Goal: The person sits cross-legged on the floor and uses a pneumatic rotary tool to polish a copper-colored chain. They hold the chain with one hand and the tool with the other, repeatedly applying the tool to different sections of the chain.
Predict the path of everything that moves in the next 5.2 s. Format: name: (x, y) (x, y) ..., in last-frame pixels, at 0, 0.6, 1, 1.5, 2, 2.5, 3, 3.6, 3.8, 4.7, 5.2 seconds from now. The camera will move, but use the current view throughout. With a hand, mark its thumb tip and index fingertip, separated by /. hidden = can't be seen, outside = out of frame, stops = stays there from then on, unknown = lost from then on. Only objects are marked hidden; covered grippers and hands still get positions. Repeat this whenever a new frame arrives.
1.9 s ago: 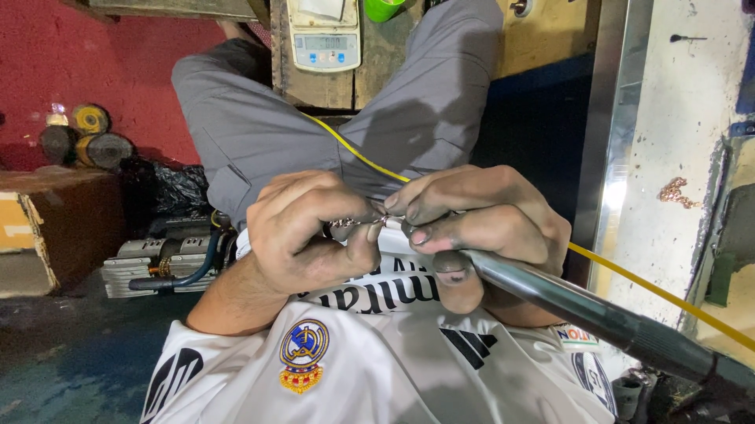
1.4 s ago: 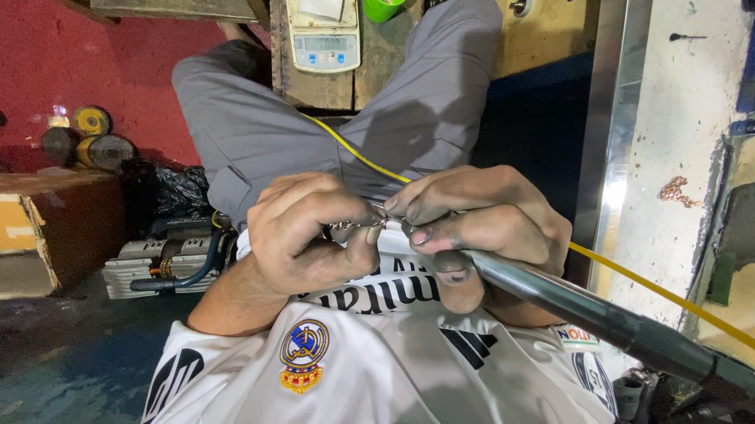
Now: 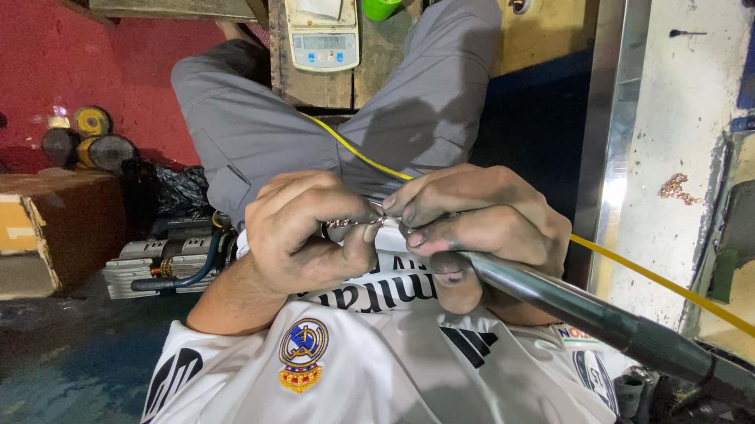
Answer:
pneumatic rotary tool with yellow hose: (564, 302) (597, 284) (570, 302) (563, 303) stops
right hand: (422, 272)/(407, 237) (485, 267)/(452, 243) (452, 275)/(422, 247) (444, 274)/(416, 247) (442, 271)/(416, 249) (439, 266)/(418, 248) (442, 266)/(418, 245) (445, 270)/(418, 248) (440, 265)/(418, 248) (444, 271)/(418, 246) (437, 263)/(417, 248)

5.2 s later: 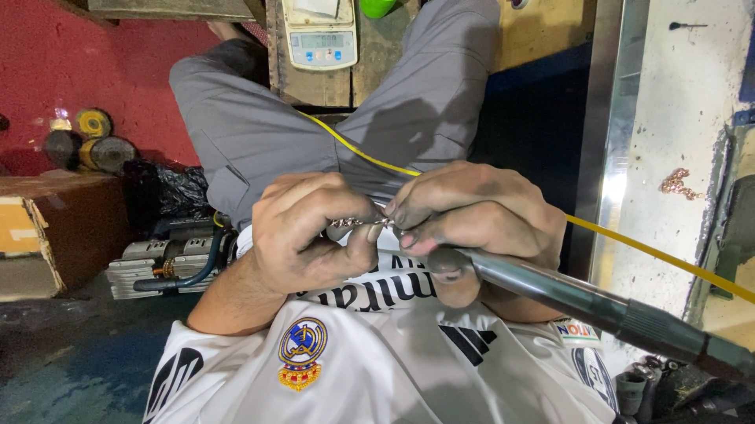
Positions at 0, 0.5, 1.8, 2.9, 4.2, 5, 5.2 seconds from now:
copper-colored chain: (357, 221) (363, 214) (388, 210) (358, 214) stops
pneumatic rotary tool with yellow hose: (562, 294) (503, 234) (496, 208) (558, 253) (557, 293) stops
right hand: (436, 258)/(416, 244) (449, 244)/(439, 235) (401, 210)/(462, 159) (520, 235)/(478, 218) (441, 260)/(426, 257) (432, 279)/(419, 252) (427, 269)/(425, 260)

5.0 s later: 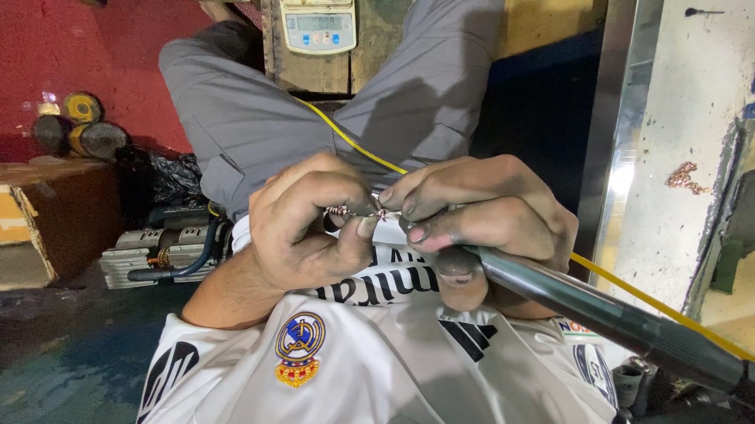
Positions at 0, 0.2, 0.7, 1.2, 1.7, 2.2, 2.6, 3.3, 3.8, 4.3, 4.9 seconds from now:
right hand: (439, 280)/(425, 249) (433, 268)/(430, 257) (441, 280)/(424, 251) (445, 275)/(427, 247) (450, 275)/(429, 250) (436, 278)/(429, 253) (456, 271)/(430, 239) (452, 277)/(426, 238) (439, 274)/(420, 244) (449, 261)/(423, 238) (437, 265)/(419, 244)

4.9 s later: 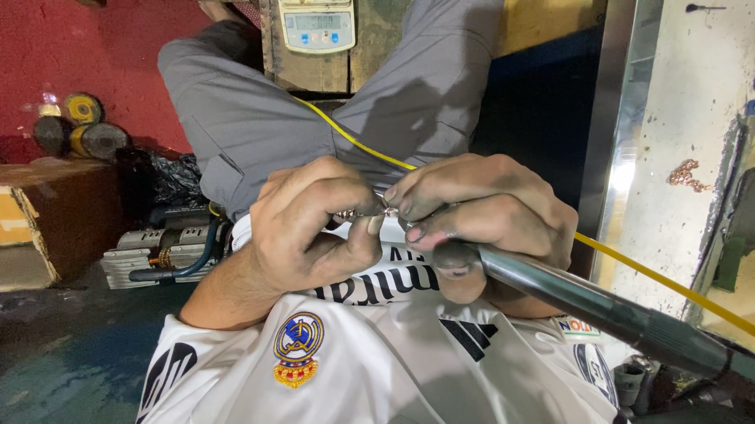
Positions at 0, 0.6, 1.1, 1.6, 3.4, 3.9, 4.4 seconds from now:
copper-colored chain: (362, 213) (358, 210) (345, 191) (344, 201) (351, 208) (357, 217) (361, 218)
pneumatic rotary tool with yellow hose: (562, 293) (594, 295) (526, 229) (472, 235) (540, 257) (591, 306) (573, 300)
left hand: (374, 209)/(370, 202) (370, 209)/(363, 199) (353, 195)/(349, 185) (347, 203)/(343, 192) (365, 207)/(356, 205) (370, 216)/(359, 212) (374, 217)/(364, 212)
right hand: (435, 261)/(418, 240) (469, 272)/(428, 232) (464, 205)/(452, 163) (385, 225)/(441, 226) (503, 221)/(437, 190) (484, 283)/(441, 243) (458, 277)/(431, 238)

